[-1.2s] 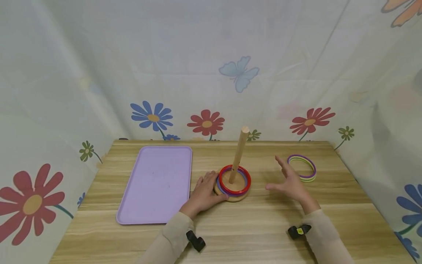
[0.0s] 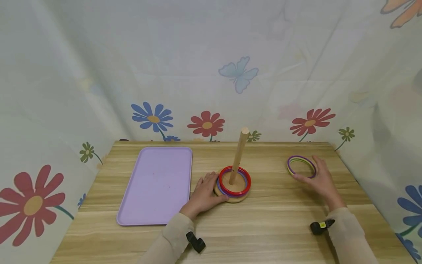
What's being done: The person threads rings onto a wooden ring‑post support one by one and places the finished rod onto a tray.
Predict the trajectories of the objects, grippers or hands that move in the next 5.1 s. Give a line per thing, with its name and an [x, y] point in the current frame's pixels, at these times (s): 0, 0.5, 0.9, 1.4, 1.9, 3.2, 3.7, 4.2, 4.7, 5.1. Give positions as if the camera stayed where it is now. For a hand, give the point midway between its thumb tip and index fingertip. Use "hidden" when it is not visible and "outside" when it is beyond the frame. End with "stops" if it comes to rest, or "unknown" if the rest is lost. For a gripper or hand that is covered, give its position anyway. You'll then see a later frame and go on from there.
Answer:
purple plastic ring: [302, 167] [302, 167] [302, 167] [302, 167] [303, 168] [306, 166] [304, 165] [304, 165] [303, 161] [303, 158]

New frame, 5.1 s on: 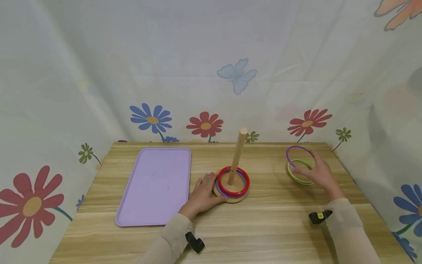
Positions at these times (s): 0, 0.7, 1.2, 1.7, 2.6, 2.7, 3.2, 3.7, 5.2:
purple plastic ring: [301, 158] [301, 150] [302, 147] [300, 142] [296, 137] [296, 137] [289, 131] [280, 130] [244, 145]
right hand: [296, 157] [295, 150] [295, 147] [293, 144] [289, 140] [289, 139] [284, 133] [274, 133] [240, 146]

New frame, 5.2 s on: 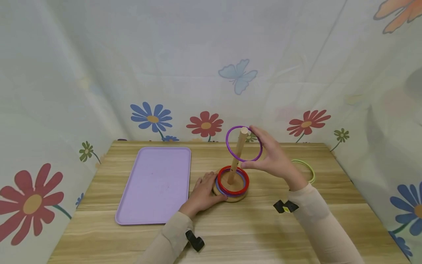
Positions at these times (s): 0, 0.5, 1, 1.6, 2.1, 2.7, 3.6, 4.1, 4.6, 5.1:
purple plastic ring: [244, 144] [240, 152] [239, 159] [240, 164] [238, 171] [235, 175] [234, 179] stops
right hand: [241, 145] [236, 152] [234, 158] [236, 163] [234, 168] [229, 173] [228, 178] [226, 178] [228, 178] [236, 178]

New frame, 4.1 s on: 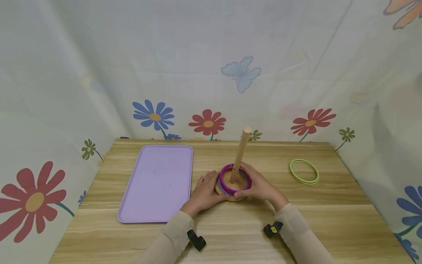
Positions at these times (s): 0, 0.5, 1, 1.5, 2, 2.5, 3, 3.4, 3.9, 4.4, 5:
right hand: [229, 177] [230, 177] [238, 177] [246, 176] [260, 174] [277, 170] [293, 168] [302, 169] stops

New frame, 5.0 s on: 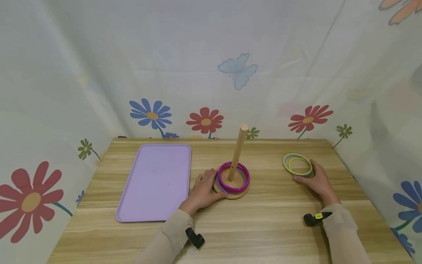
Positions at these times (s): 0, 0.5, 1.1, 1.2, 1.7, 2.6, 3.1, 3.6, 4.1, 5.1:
yellow-green plastic ring: [297, 164] [295, 164] [295, 162] [295, 162] [296, 162] [299, 158] [295, 152] [290, 149] [287, 143] [282, 129]
right hand: [297, 167] [291, 167] [290, 172] [290, 172] [292, 171] [297, 167] [293, 163] [289, 159] [287, 155] [284, 143]

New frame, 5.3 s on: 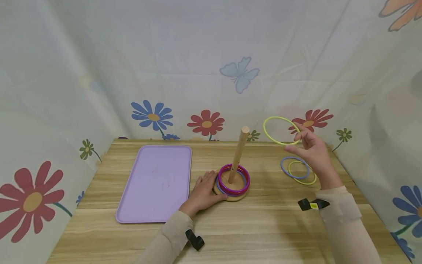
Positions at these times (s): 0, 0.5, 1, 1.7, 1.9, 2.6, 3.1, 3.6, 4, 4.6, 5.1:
yellow-green plastic ring: [282, 131] [279, 126] [272, 124] [258, 124] [254, 127] [248, 137] [245, 146] [244, 153] [242, 160] [237, 168] [237, 170]
right hand: [284, 145] [282, 141] [277, 139] [264, 139] [260, 142] [254, 151] [251, 159] [249, 166] [247, 172] [242, 180] [240, 182]

